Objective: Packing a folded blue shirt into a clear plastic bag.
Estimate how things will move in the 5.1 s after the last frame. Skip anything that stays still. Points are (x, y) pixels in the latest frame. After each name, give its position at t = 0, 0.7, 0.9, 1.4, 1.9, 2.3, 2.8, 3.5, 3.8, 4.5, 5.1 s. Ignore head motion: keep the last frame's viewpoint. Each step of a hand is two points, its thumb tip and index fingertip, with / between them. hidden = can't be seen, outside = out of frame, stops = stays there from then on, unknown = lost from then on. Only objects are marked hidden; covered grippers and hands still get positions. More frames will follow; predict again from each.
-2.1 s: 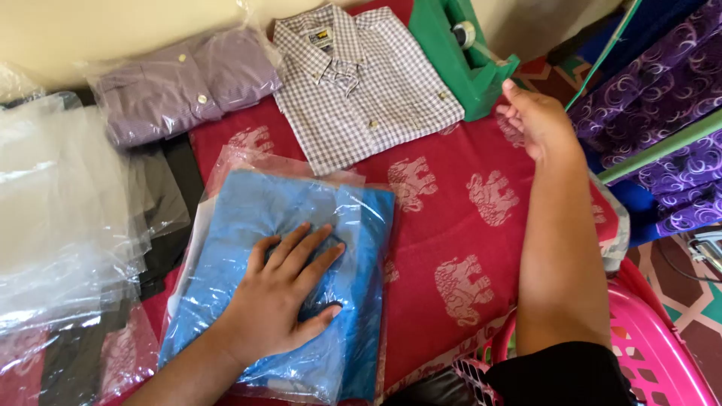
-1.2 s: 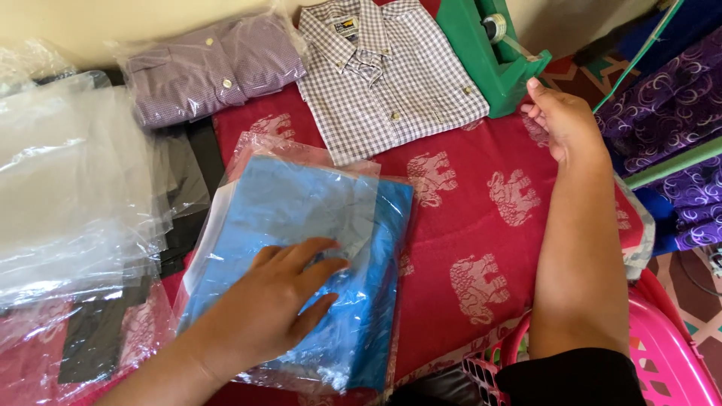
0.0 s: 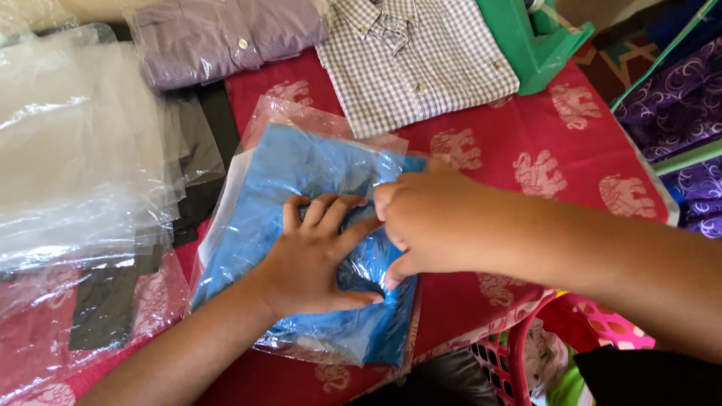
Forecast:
piece of clear tape: (386, 282) hidden hidden hidden hidden hidden hidden (376, 269) (390, 258) (390, 233) (391, 231)
right hand: (393, 289)/(421, 260) (394, 276)/(395, 230) (393, 277)/(394, 233) (388, 285)/(397, 243) (387, 275)/(394, 241) (388, 271)/(400, 237) (390, 277)/(401, 230) (383, 282)/(411, 234) (401, 248)/(418, 239) stops

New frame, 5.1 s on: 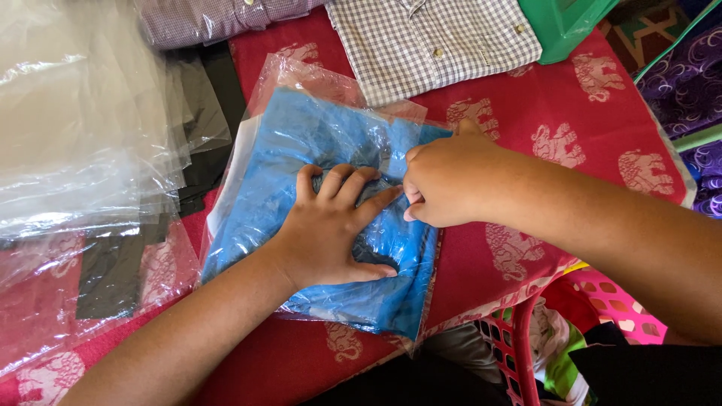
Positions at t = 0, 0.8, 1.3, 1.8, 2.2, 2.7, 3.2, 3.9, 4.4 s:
piece of clear tape: (404, 203) (412, 194) (418, 188) (416, 198) (417, 201) stops
left hand: (392, 277)/(393, 189) (392, 277)/(398, 186) (388, 245)/(394, 182) (381, 258)/(386, 188) (409, 264)/(402, 179) stops
right hand: (414, 215)/(427, 210) (441, 153)/(443, 142) (435, 206)/(422, 190) (425, 225)/(418, 200) (424, 224)/(420, 205) (421, 228)/(420, 205) (418, 229)/(418, 207) (422, 225)/(422, 208) (421, 225)/(415, 203)

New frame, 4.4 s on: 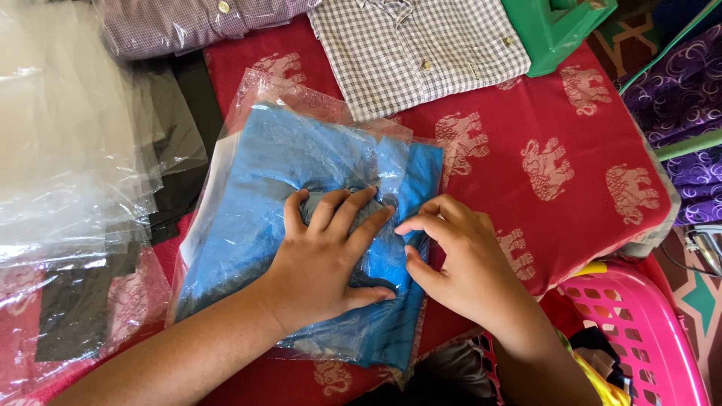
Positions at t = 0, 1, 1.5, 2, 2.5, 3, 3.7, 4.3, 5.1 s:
right hand: (407, 256)/(400, 234) (412, 254)/(401, 234) (440, 239)/(432, 207) (418, 242)/(418, 198) (418, 237)/(424, 192) (424, 222)/(422, 186) (439, 212)/(439, 184) (423, 229)/(427, 191) (431, 207)/(428, 184)

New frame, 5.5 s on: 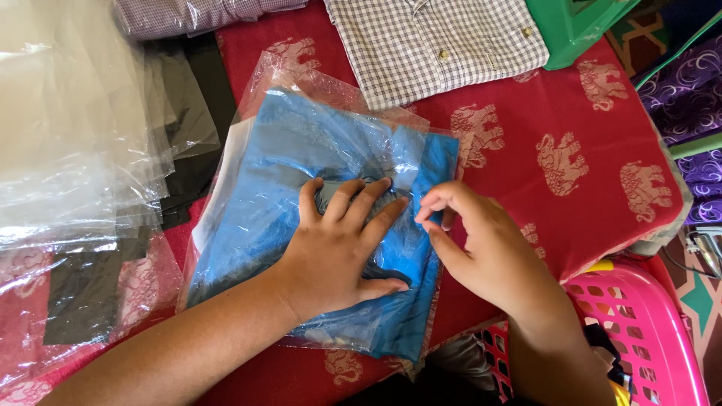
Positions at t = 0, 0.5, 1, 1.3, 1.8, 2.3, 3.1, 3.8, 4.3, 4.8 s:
right hand: (428, 237)/(424, 209) (427, 242)/(428, 223) (423, 237)/(418, 213) (424, 238)/(422, 218) (428, 236)/(426, 214) (430, 235)/(419, 222) (428, 230)/(425, 223) (427, 243)/(417, 226) (419, 259)/(412, 223) (424, 253)/(411, 229)

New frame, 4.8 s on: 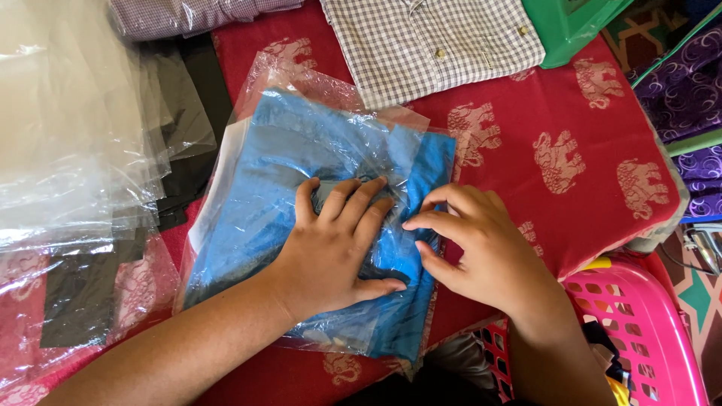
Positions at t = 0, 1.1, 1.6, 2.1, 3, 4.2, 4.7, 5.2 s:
piece of clear tape: (404, 228) (401, 226) (408, 232) (408, 219) (404, 212) (397, 213) (415, 190) (423, 220)
left hand: (407, 286)/(387, 199) (405, 286)/(384, 201) (407, 285)/(386, 197) (401, 264)/(394, 193) (380, 290)/(386, 245) (396, 300)/(401, 264) (384, 286)/(397, 249) (373, 278)/(381, 224)
right hand: (420, 252)/(406, 228) (418, 256)/(404, 225) (418, 241)/(414, 232) (423, 249)/(413, 221) (410, 225)/(418, 199) (403, 223)/(412, 193) (420, 201)/(422, 179) (428, 242)/(428, 223)

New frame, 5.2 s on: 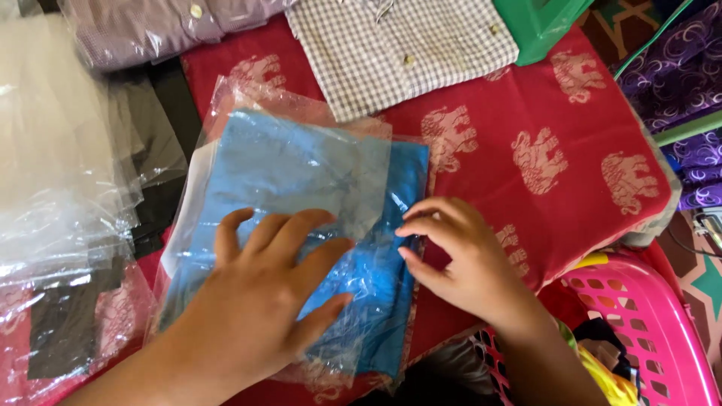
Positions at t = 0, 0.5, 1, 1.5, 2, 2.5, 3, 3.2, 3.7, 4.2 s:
blue shirt in clear plastic bag: (293, 239) (299, 241) (301, 235) (302, 219) (303, 222) (302, 224) (302, 224) stops
left hand: (341, 299)/(346, 244) (387, 284)/(385, 202) (390, 298)/(385, 199) stops
right hand: (403, 255)/(400, 236) (401, 263)/(404, 232) (487, 235)/(488, 159) (479, 208)/(442, 144) (476, 194)/(430, 142) (477, 190)/(424, 140) (478, 189)/(431, 135) (476, 193)/(430, 137) (473, 191)/(423, 139) (465, 187)/(415, 143)

